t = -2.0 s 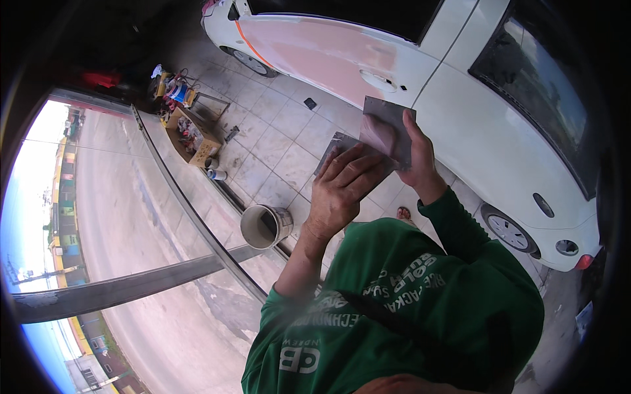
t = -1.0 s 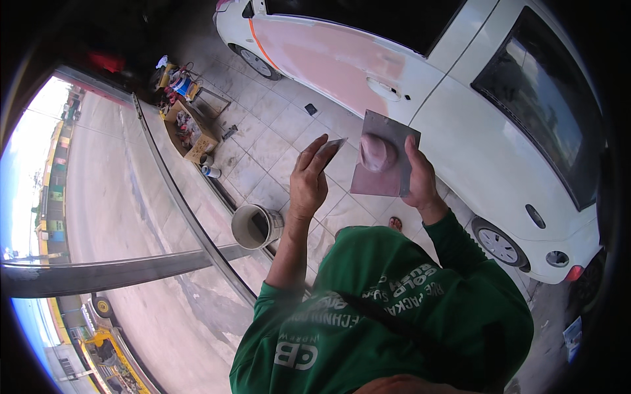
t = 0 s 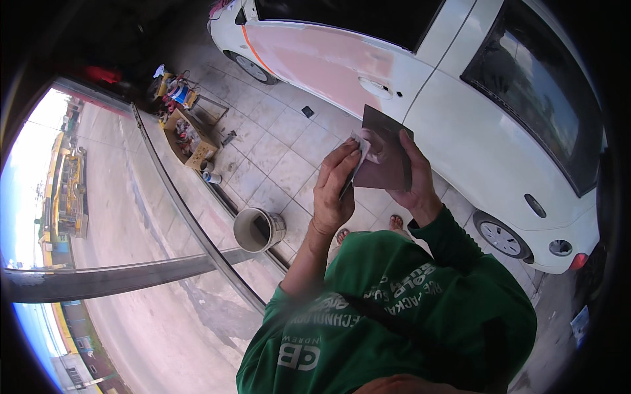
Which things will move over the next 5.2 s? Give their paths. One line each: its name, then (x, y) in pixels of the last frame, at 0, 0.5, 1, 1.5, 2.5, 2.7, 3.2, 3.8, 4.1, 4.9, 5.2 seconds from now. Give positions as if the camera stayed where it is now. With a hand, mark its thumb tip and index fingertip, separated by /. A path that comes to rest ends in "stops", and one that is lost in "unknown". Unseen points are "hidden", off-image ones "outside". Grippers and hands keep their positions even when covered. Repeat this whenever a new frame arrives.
flat metal putty spreader: (355, 165) (348, 170) (353, 169) (365, 167) (331, 178) (348, 169) (311, 155) (343, 181) (347, 163) (323, 178) (329, 174)
flat metal putty spreader: (385, 151) (382, 134) (389, 132) (386, 150) (380, 134) (367, 140) (375, 158) (369, 145) (365, 154) (373, 138) (379, 151)
left hand: (356, 175)/(364, 163) (338, 169)/(339, 157) (342, 166)/(344, 154) (353, 171)/(358, 153) (338, 197)/(350, 184) (346, 189)/(354, 172) (301, 168)/(316, 150) (346, 190)/(347, 175) (328, 169)/(344, 155) (328, 198)/(338, 186) (332, 187)/(340, 177)
right hand: (407, 131)/(380, 124) (393, 153)/(394, 131) (396, 148)/(397, 126) (399, 144)/(375, 138) (395, 123)/(380, 119) (382, 134)/(356, 127) (393, 133)/(364, 130) (385, 130)/(362, 126) (390, 141)/(369, 132) (389, 124)/(372, 121) (396, 132)/(373, 125)

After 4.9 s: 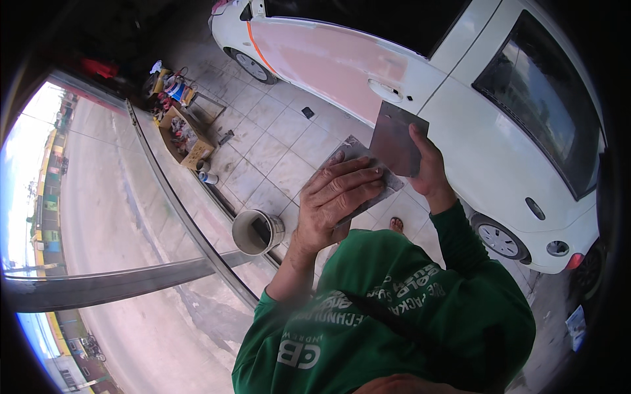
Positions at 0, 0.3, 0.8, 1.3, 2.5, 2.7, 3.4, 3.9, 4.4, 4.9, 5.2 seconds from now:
flat metal putty spreader: (359, 178) (353, 175) (361, 140) (381, 154) (387, 148) (353, 134) (370, 182) (355, 180) (341, 159) (360, 156) (322, 128)
flat metal putty spreader: (397, 140) (404, 153) (395, 154) (405, 147) (408, 139) (398, 154) (404, 145) (405, 155) (377, 165) (381, 142) (384, 128)
left hand: (362, 199)/(377, 187) (356, 188)/(365, 178) (371, 163)/(388, 152) (375, 173)/(395, 153) (384, 168)/(398, 147) (346, 147)/(363, 130) (375, 193)/(390, 185) (359, 194)/(369, 184) (352, 179)/(371, 167) (354, 177)/(371, 158) (311, 143)/(325, 122)
right hand: (414, 127)/(396, 123) (422, 135)/(399, 126) (405, 147)/(391, 137) (419, 134)/(392, 124) (424, 126)/(399, 115) (420, 133)/(397, 127) (418, 126)/(404, 127) (422, 137)/(401, 128) (387, 152)/(377, 156) (390, 145)/(374, 130) (403, 108)/(374, 112)

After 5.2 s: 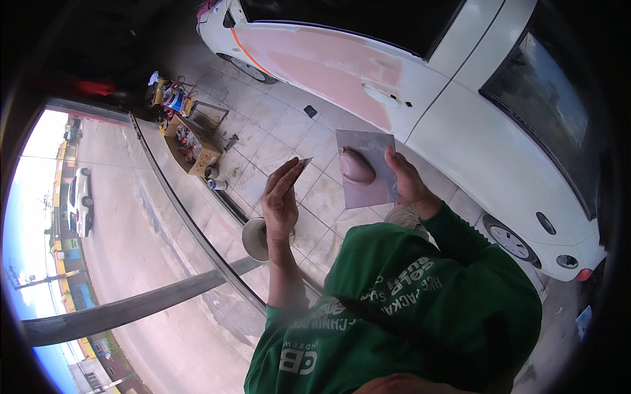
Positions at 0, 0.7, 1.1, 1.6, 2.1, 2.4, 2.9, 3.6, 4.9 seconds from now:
flat metal putty spreader: (300, 168) (383, 122) (390, 117) (403, 140) (374, 114) (407, 119) (358, 96) (307, 80) (347, 54)
flat metal putty spreader: (367, 168) (399, 112) (425, 103) (421, 103) (429, 109) (421, 93) (412, 75) (403, 35) (434, 45)
left hand: (291, 185)/(301, 163) (384, 137)/(393, 112) (387, 140)/(407, 115) (416, 152)/(432, 138) (363, 129)/(376, 107) (419, 132)/(432, 120) (355, 107)/(364, 88) (307, 83)/(303, 78) (349, 66)/(340, 46)
right hand: (388, 144)/(357, 147) (409, 90)/(383, 95) (439, 78)/(410, 81) (432, 80)/(416, 85) (439, 84)/(416, 90) (428, 71)/(413, 78) (422, 74)/(409, 61) (413, 18)/(400, 20) (447, 31)/(429, 30)

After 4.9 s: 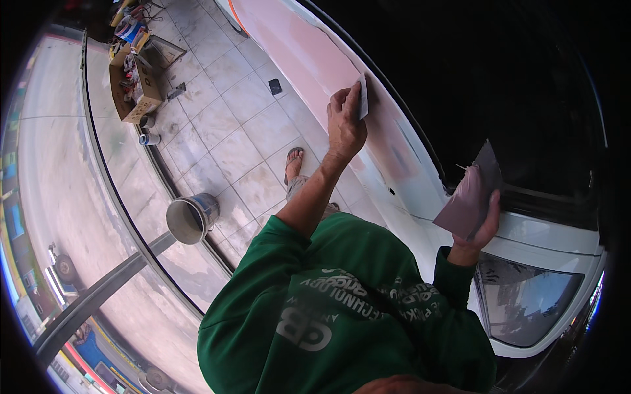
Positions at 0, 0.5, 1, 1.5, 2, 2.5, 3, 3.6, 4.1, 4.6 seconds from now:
flat metal putty spreader: (362, 98) (335, 121) (337, 82) (277, 20) (378, 124) (316, 110) (272, 11) (264, 24) (247, 58) (224, 56)
flat metal putty spreader: (472, 194) (468, 220) (447, 181) (434, 178) (450, 215) (437, 204) (409, 140) (354, 57) (347, 24) (288, 29)
left hand: (354, 113)/(360, 83) (339, 138)/(337, 111) (337, 101)/(333, 75) (276, 29)/(280, 11) (366, 144)/(380, 113) (320, 122)/(323, 108) (272, 25)/(273, 5) (263, 33)/(274, 6) (243, 81)/(257, 42) (230, 67)/(232, 36)
right hand: (498, 196)/(483, 170) (492, 220)/(479, 198) (474, 174)/(449, 155) (459, 166)/(431, 152) (472, 207)/(452, 189) (471, 192)/(442, 178) (446, 125)/(413, 110) (373, 40)/(357, 49) (372, 6)/(355, 13) (293, 43)/(291, 22)

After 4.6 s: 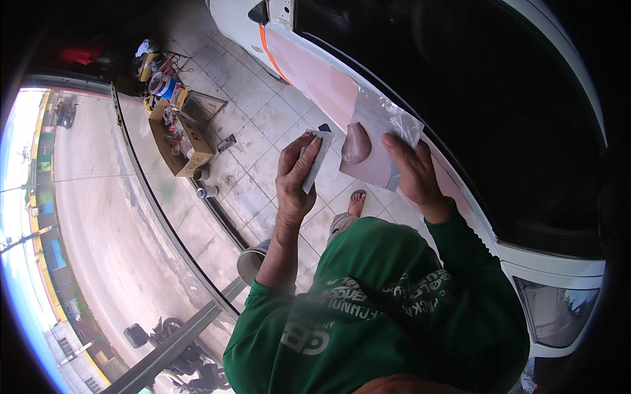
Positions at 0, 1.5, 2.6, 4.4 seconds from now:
flat metal putty spreader: (317, 158) (392, 133) (332, 112) (453, 238)
flat metal putty spreader: (380, 139) (479, 234) (491, 256) (498, 298)
left hand: (322, 165)/(323, 141) (386, 154)/(390, 122) (337, 122)/(339, 111) (448, 245)/(459, 225)
right hand: (386, 154)/(382, 132) (492, 233)/(483, 215) (506, 259)/(497, 239) (510, 300)/(507, 279)

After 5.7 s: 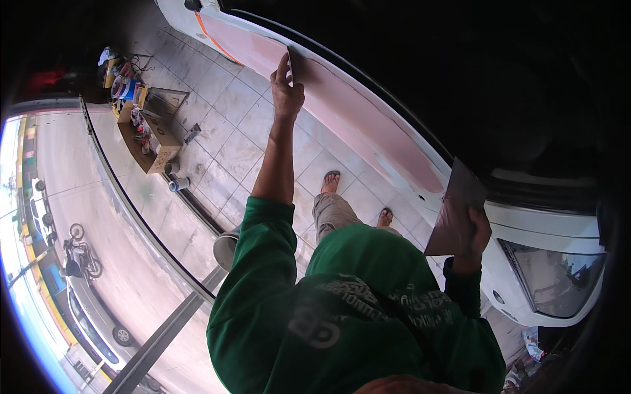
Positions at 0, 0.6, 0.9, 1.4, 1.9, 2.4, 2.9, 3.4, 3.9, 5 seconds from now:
flat metal putty spreader: (289, 67) (422, 171) (445, 192) (446, 264) (320, 140) (245, 53) (379, 153) (425, 229) (331, 173) (252, 42)
flat metal putty spreader: (456, 211) (492, 251) (496, 260) (471, 239) (455, 207) (443, 203) (475, 224) (482, 250) (468, 228) (453, 192)
left hand: (296, 79)/(287, 55) (411, 186)/(422, 157) (434, 204)/(446, 182) (445, 277)/(460, 257) (324, 154)/(315, 131) (253, 58)/(246, 45) (374, 159)/(379, 141) (430, 243)/(433, 220) (327, 174)/(326, 149) (256, 56)/(256, 31)
right hand: (475, 209)/(461, 187) (506, 248)/(492, 228) (510, 257)/(496, 239) (489, 235)/(474, 220) (471, 202)/(454, 184) (457, 198)/(442, 180) (491, 222)/(475, 201) (497, 245)/(481, 231) (486, 224)/(467, 205) (474, 195)/(445, 174)

